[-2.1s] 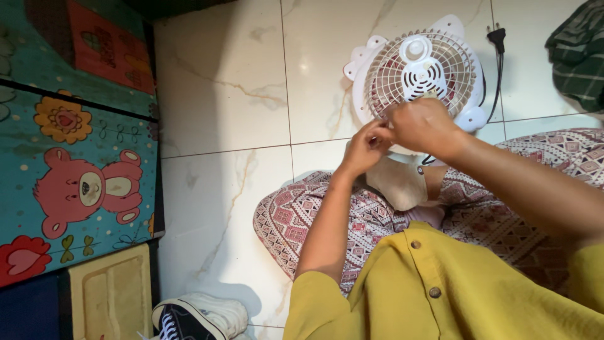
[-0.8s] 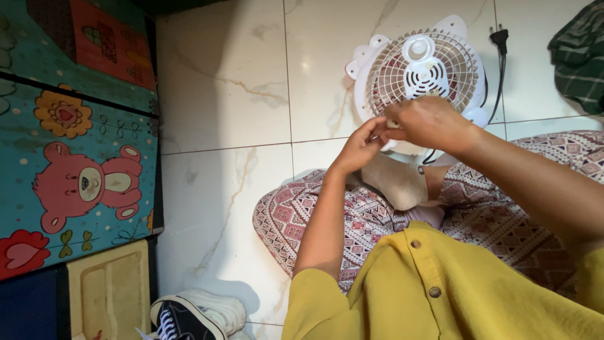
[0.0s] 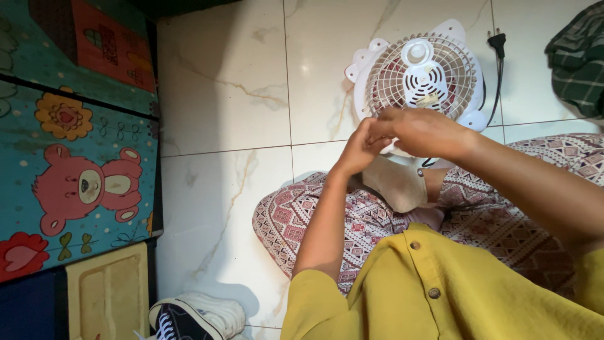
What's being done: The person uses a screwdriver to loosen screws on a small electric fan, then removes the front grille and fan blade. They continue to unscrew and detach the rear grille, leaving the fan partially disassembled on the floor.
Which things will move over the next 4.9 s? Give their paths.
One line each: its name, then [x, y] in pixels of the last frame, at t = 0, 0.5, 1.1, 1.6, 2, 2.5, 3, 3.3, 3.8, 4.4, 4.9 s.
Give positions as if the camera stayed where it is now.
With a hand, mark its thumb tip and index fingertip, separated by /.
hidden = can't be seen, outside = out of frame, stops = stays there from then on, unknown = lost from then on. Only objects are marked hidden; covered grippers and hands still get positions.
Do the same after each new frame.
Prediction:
small white electric fan: [419, 85] [419, 85] [419, 85] [419, 85] [419, 85] [419, 85] [418, 84] [410, 79] [397, 85] [404, 80] [402, 75]
yellow screwdriver: hidden hidden hidden hidden hidden [388, 126] [497, 90] [441, 139] [440, 117] [408, 126] [407, 125]
left hand: [386, 142]/[386, 125] [389, 139]/[388, 124] [388, 145]/[387, 127] [390, 145]/[391, 124] [384, 136]/[388, 119] [383, 143]/[384, 123] [386, 149]/[366, 126] [353, 124]/[338, 106] [377, 122]/[355, 106] [372, 121]/[349, 99] [403, 137]/[392, 118]
right hand: [388, 147]/[374, 133] [385, 143]/[374, 137] [385, 142]/[380, 132] [379, 139]/[392, 128] [390, 135]/[378, 129] [382, 137]/[382, 123] [524, 60]/[513, 67] [454, 109]/[443, 119] [437, 112]/[449, 110] [396, 136]/[403, 121] [400, 141]/[392, 131]

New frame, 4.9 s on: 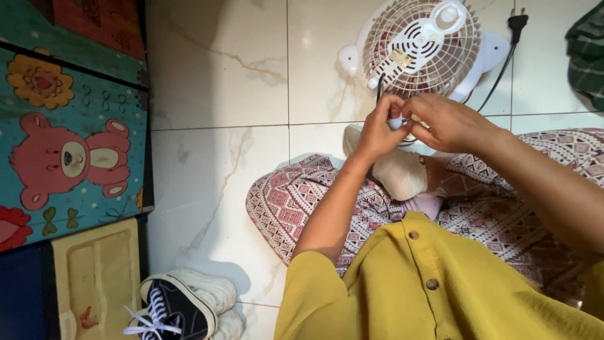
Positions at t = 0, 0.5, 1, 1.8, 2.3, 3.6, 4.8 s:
yellow screwdriver: [420, 110] [418, 110] [419, 98] [419, 111] hidden hidden [422, 107]
left hand: [414, 123]/[403, 102] [417, 120]/[411, 99] [415, 119]/[411, 99] [417, 121]/[417, 101] stops
right hand: [412, 127]/[404, 116] [404, 116]/[428, 99] [407, 112]/[420, 97] [403, 126]/[406, 101] [407, 123]/[410, 103] [412, 116]/[432, 102] [412, 117]/[416, 107]

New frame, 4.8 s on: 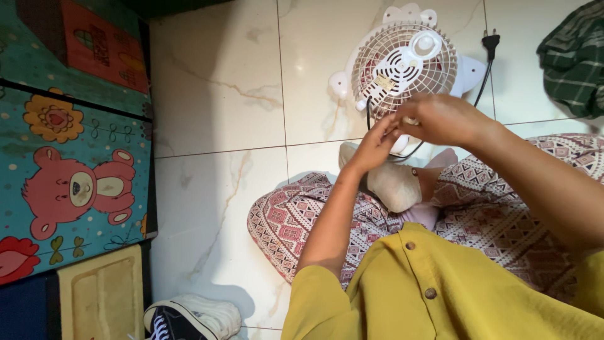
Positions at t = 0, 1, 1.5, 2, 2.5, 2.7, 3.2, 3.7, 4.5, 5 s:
left hand: [401, 134]/[403, 118] [407, 134]/[407, 115] [404, 136]/[401, 116] [405, 137]/[405, 122] [402, 135]/[401, 119] [401, 132]/[406, 118] [402, 133]/[405, 116] [407, 135]/[405, 118] [374, 124]/[376, 106] [362, 117]/[368, 99]
right hand: [399, 130]/[402, 121] [397, 127]/[411, 114] [397, 130]/[411, 113] [397, 127]/[416, 116] [402, 128]/[423, 118] [405, 133]/[397, 118] [403, 129]/[392, 122] [403, 127]/[407, 120] [432, 104]/[444, 93] [411, 118]/[411, 104]

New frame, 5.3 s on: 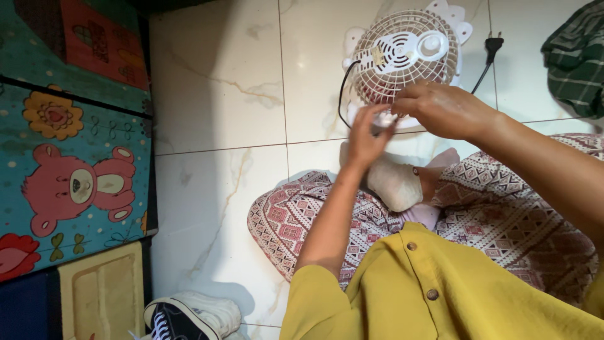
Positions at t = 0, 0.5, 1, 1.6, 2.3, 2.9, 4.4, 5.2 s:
yellow screwdriver: hidden [407, 111] [405, 107] [405, 105] [405, 102] [396, 97] [409, 97] [415, 97]
left hand: [394, 124]/[383, 106] [406, 118]/[406, 101] [407, 118]/[405, 104] [406, 118]/[399, 106] [405, 115]/[400, 96] [404, 111]/[398, 95] [406, 111]/[403, 90] [413, 111]/[411, 95]
right hand: [410, 113]/[395, 107] [410, 122]/[405, 100] [401, 126]/[406, 103] [414, 123]/[391, 109] [397, 113]/[413, 96] [399, 108]/[405, 89] [405, 108]/[409, 91] [403, 107]/[417, 89]

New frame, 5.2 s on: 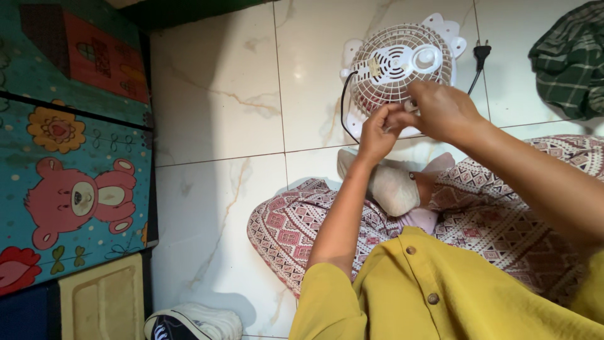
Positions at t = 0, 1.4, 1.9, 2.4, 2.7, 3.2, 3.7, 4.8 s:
yellow screwdriver: [407, 108] [394, 135] [403, 139] [401, 139] [394, 132] [377, 126] [378, 124] [389, 128]
left hand: [406, 122]/[403, 106] [397, 134]/[407, 128] [391, 133]/[398, 130] [390, 134]/[399, 130] [385, 135]/[391, 124] [373, 134]/[372, 131] [374, 130]/[374, 129] [374, 135]/[390, 137]
right hand: [395, 118]/[408, 100] [409, 158]/[405, 141] [412, 154]/[406, 137] [408, 152]/[411, 137] [411, 143]/[400, 134] [393, 133]/[380, 132] [374, 111]/[409, 126] [392, 118]/[416, 112]

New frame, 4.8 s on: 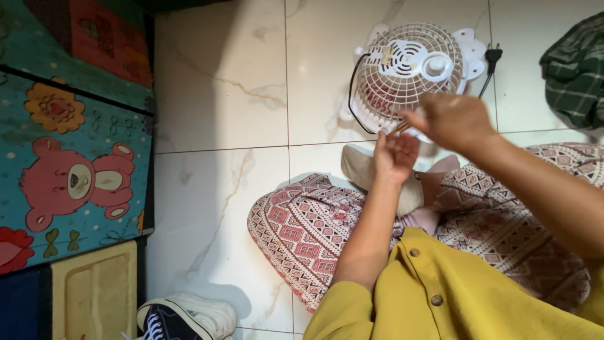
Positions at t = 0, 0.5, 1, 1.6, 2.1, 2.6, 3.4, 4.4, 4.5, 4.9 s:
small white electric fan: [410, 76] [413, 77] [409, 71] [402, 67] [400, 68] [396, 73] stops
yellow screwdriver: [400, 127] [481, 121] [453, 123] [410, 131] [408, 134] [402, 133] [398, 135] [398, 132] [396, 135] [388, 132]
left hand: [380, 134]/[396, 136] [425, 134]/[431, 132] [413, 132]/[414, 128] [400, 144]/[405, 139] [408, 139]/[416, 136] [401, 134]/[410, 139] [385, 137]/[394, 130] [385, 135]/[393, 132] [384, 132]/[392, 131] [378, 129]/[385, 121]
right hand: [404, 117]/[428, 112] [496, 115]/[512, 108] [459, 128]/[464, 117] [434, 139]/[416, 135] [417, 137]/[423, 129] [429, 146]/[414, 139] [407, 141]/[419, 132] [405, 141]/[423, 133] [399, 149]/[409, 127] [399, 136]/[414, 133]

